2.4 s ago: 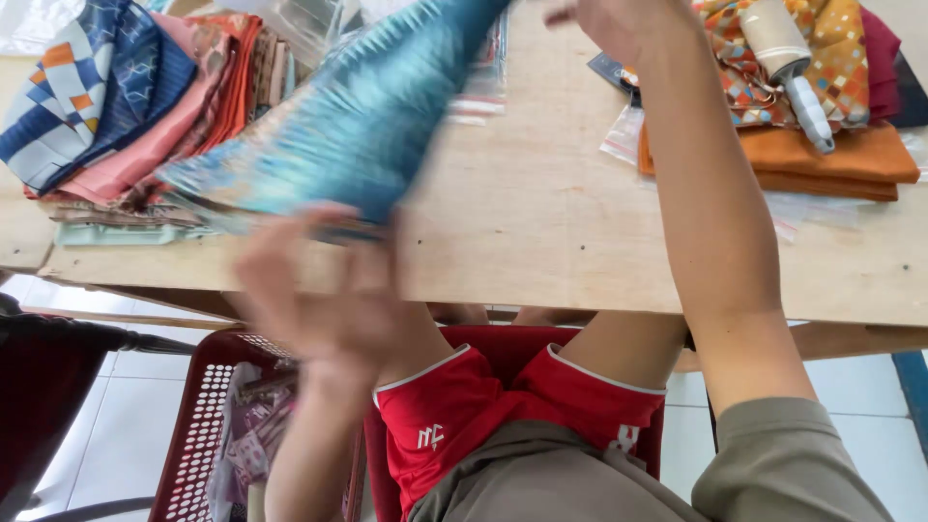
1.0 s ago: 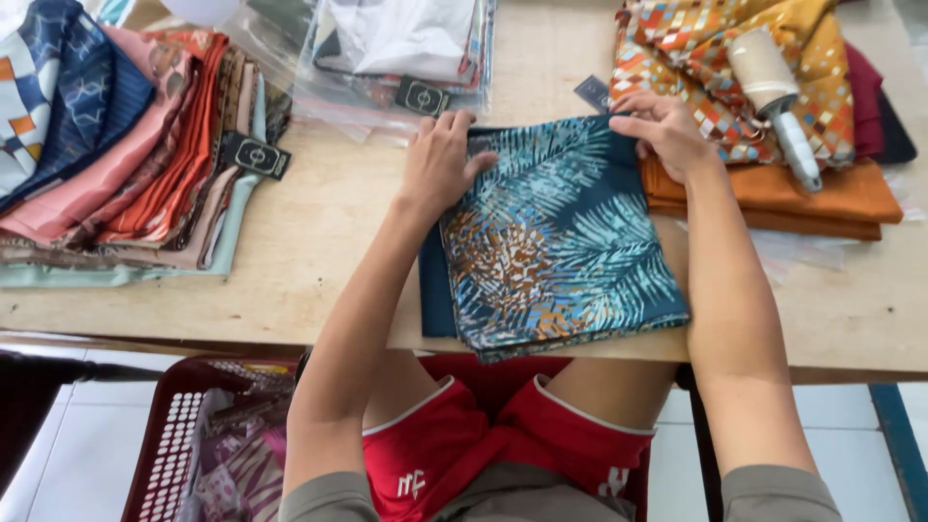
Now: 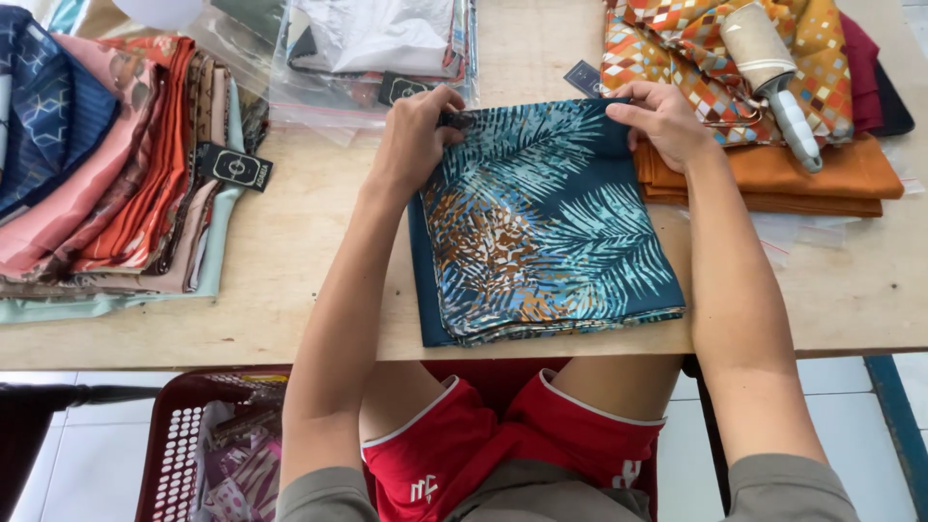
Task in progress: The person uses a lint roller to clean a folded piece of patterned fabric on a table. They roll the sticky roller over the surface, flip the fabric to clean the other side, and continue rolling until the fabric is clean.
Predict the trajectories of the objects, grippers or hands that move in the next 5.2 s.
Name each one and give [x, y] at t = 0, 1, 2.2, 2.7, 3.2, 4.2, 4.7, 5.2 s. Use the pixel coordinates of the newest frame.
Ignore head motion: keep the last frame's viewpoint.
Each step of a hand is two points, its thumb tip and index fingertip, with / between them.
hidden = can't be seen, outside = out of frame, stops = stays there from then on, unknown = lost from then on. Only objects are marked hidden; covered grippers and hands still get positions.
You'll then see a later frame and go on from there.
teal palm-print folded fabric: [545, 220] [538, 220] [533, 222] [532, 223] [524, 226] stops
lint roller with white handle: [773, 83] [773, 83] [773, 83] [773, 83] [773, 83] [773, 83] [778, 82] [558, 130]
left hand: [458, 139]/[459, 109] [454, 136]/[454, 96] [451, 118]/[452, 95] [453, 124]/[439, 91] [448, 129]/[434, 102] [463, 145]/[452, 107] [495, 233]/[507, 160] [490, 239]/[481, 150]
right hand: [607, 109]/[610, 109] [483, 340]/[486, 338] [445, 331]/[443, 330] [434, 347]/[440, 332] [444, 348]/[445, 332] [610, 217]/[604, 216] [766, 94]/[798, 94] [547, 160]/[578, 166]

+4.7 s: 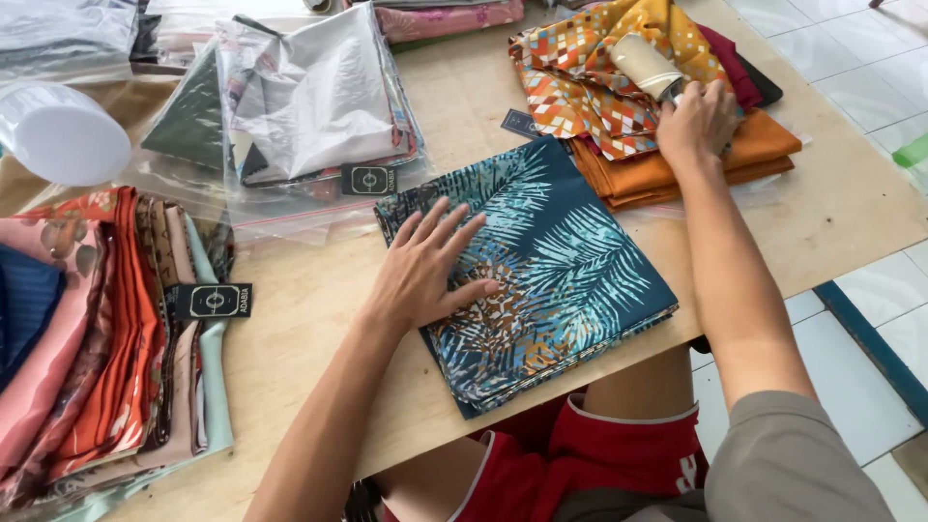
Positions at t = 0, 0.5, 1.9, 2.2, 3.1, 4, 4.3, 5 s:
lint roller with white handle: [670, 88] [514, 177] [594, 214] [616, 218] [629, 256] [669, 268] [586, 310] [673, 300]
left hand: [497, 286]/[484, 216] [489, 292]/[451, 213] [484, 300]/[451, 218] [485, 301]/[451, 218] [494, 305]/[464, 218] [508, 329]/[478, 233] [530, 363]/[506, 245] [515, 360]/[512, 253]
right hand: [665, 100]/[689, 94] [516, 205]/[542, 202] [583, 234]/[610, 242] [607, 235]/[629, 246] [629, 290]/[647, 289] [666, 301]/[681, 295] [607, 351]/[612, 329] [688, 345]/[688, 332]

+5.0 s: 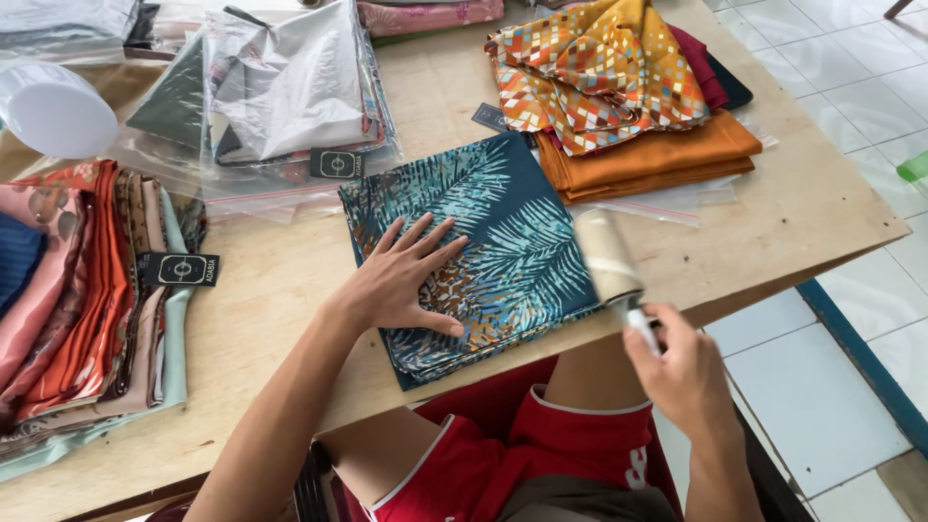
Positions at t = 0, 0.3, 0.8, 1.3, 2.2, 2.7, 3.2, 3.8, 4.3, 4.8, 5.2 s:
lint roller with white handle: [619, 289] [538, 329] [651, 285] [566, 301] [583, 298] [570, 284] [627, 243] [561, 218] [519, 191] [548, 160] [552, 166]
left hand: [461, 337]/[467, 237] [458, 343]/[466, 235] [456, 343]/[467, 236] [438, 272]/[432, 213] [453, 340]/[461, 234] [467, 305]/[460, 218] [466, 291]/[455, 215] [464, 276]/[439, 212] [455, 254]/[422, 204] [443, 249]/[406, 197] [441, 248]/[404, 197]
right hand: [629, 331]/[635, 320] [566, 373]/[562, 346] [658, 329]/[666, 316] [581, 347]/[586, 329] [599, 341]/[604, 324] [586, 327]/[593, 302] [631, 282]/[644, 270] [573, 260]/[583, 242] [532, 226]/[542, 205] [558, 194]/[568, 179] [556, 201]/[570, 185]

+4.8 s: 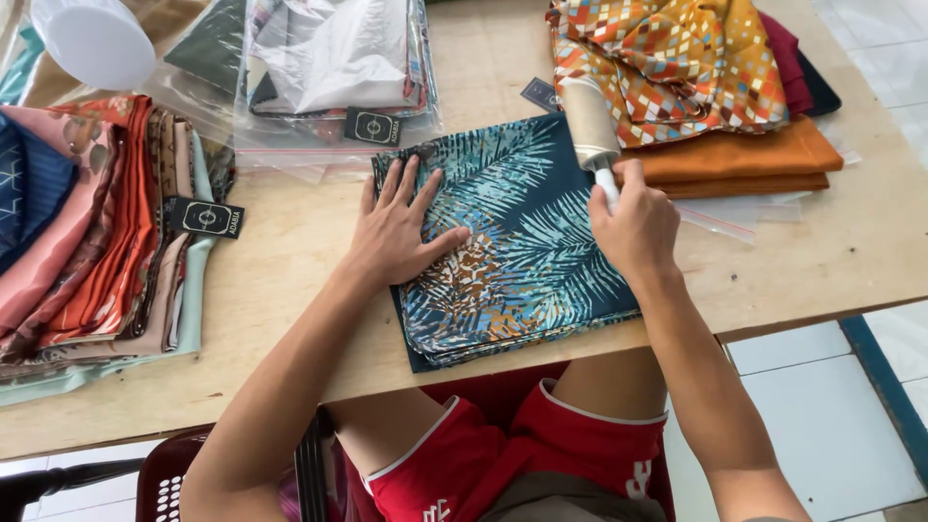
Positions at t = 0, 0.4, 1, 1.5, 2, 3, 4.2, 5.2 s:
lint roller with white handle: [596, 151] [598, 158] [564, 138] [488, 173] [453, 185] [442, 244] [451, 344] [467, 307]
left hand: [470, 233]/[439, 172] [468, 232]/[436, 172] [387, 152]/[318, 84] [357, 143]/[272, 86] [347, 141]/[244, 118] [383, 173]/[314, 131] [403, 214]/[410, 186] [418, 220]/[418, 174]
right hand: [601, 189]/[615, 174] [598, 197]/[615, 180] [569, 186]/[588, 162] [501, 207]/[512, 187] [471, 217]/[479, 195] [455, 286]/[464, 270] [478, 390]/[477, 359] [517, 313]/[494, 288]

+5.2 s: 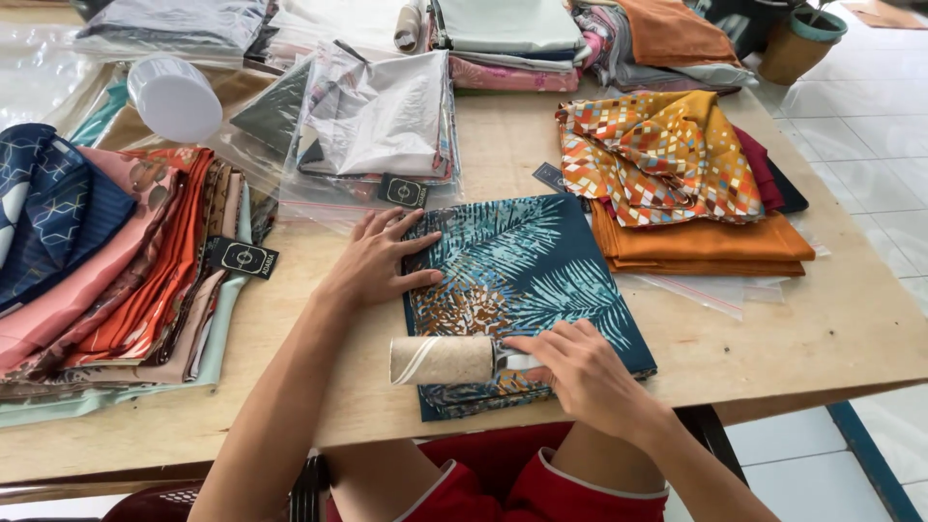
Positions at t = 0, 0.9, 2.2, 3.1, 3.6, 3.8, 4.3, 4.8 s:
lint roller with white handle: [481, 360] [521, 383] [663, 308] [637, 315] [637, 233] [605, 227] [612, 231] [581, 237]
left hand: [438, 277]/[441, 237] [438, 284]/[440, 237] [437, 283]/[435, 237] [505, 372]/[522, 281] [508, 376]/[527, 286] [507, 372]/[524, 282] [513, 338]/[506, 272] [478, 281]/[465, 239]
right hand: [528, 369]/[508, 343] [564, 380]/[537, 366] [691, 322]/[675, 300] [684, 311]/[656, 297] [654, 265]/[676, 270] [629, 257]/[644, 269] [614, 258]/[643, 278] [590, 253]/[601, 292]

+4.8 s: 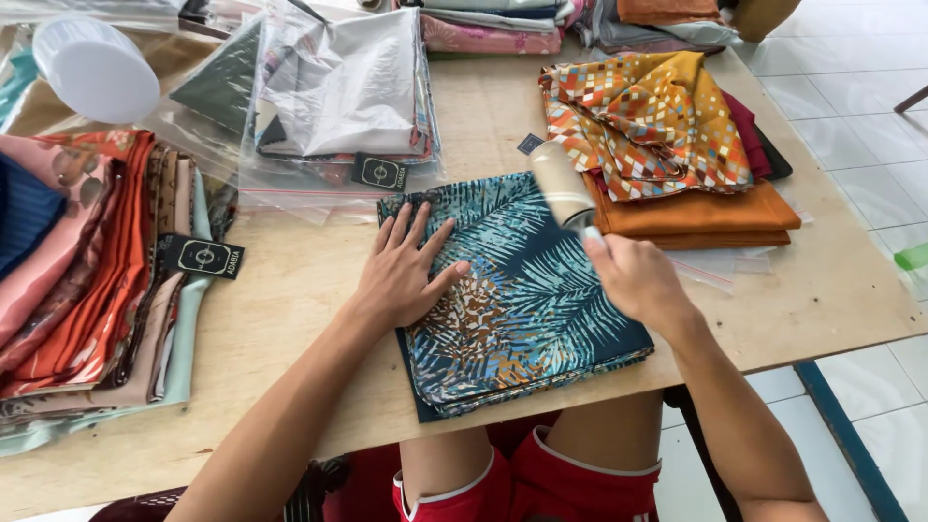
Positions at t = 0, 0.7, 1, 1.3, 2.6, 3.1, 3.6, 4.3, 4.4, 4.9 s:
lint roller with white handle: [574, 215] [474, 240] [477, 234] [476, 242] [370, 260] [394, 326] [453, 406] [415, 361] [447, 326] [521, 312]
left hand: [468, 267]/[451, 221] [462, 258]/[438, 216] [448, 249]/[422, 208] [443, 240]/[412, 207] [385, 269]/[359, 298] [409, 343]/[386, 370] [471, 431]/[437, 448] [434, 396]/[414, 399] [470, 358]/[444, 366] [410, 304]/[393, 299]
right hand: [585, 233]/[595, 271] [470, 268]/[507, 285] [478, 265]/[509, 285] [478, 271]/[508, 284] [491, 274]/[468, 254] [492, 272]/[468, 255] [492, 273]/[471, 254] [486, 302]/[476, 322] [489, 367]/[451, 383] [549, 340]/[545, 321]

